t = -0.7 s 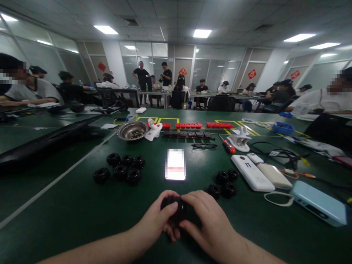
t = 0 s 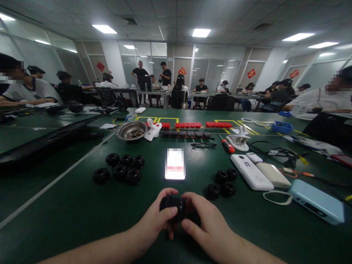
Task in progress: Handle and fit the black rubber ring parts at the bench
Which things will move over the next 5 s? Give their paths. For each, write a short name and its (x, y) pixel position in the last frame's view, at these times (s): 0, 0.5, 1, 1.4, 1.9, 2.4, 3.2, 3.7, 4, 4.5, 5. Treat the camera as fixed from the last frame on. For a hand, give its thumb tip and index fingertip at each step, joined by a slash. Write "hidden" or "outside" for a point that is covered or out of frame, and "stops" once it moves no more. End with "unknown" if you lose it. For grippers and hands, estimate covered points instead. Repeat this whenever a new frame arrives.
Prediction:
right hand: (182, 223)/(181, 202) (180, 232)/(180, 200) (182, 223)/(177, 203) (180, 229)/(177, 206) (182, 225)/(177, 206) (181, 226)/(176, 205) (177, 234)/(179, 203) (179, 229)/(177, 198) (179, 227)/(174, 204) (181, 224)/(176, 203) (180, 224)/(176, 203)

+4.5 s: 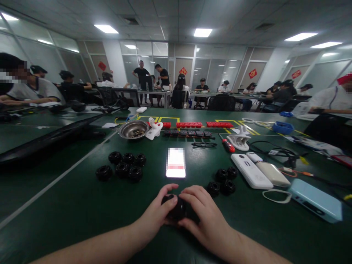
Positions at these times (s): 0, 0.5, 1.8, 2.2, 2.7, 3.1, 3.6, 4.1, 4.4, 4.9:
right hand: (182, 219)/(177, 198) (181, 219)/(177, 198) (181, 220)/(177, 197) (184, 219)/(176, 199) (183, 216)/(178, 197) (181, 219)/(178, 199) (181, 221)/(178, 199) (180, 222)/(178, 200) (179, 227)/(177, 197) (180, 222)/(178, 196)

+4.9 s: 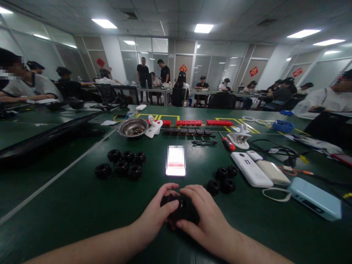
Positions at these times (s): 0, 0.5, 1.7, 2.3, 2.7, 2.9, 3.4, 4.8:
left hand: (178, 201)/(177, 189) (179, 201)/(178, 190) (177, 200)/(177, 187) (178, 202)/(177, 188) (176, 195)/(177, 188) (178, 207)/(177, 186) (179, 208)/(176, 185) (177, 192)/(178, 189)
right hand: (180, 221)/(178, 195) (179, 225)/(176, 196) (179, 222)/(182, 201) (179, 221)/(182, 200) (183, 219)/(178, 198) (179, 219)/(184, 206) (179, 218)/(182, 202) (182, 219)/(179, 198)

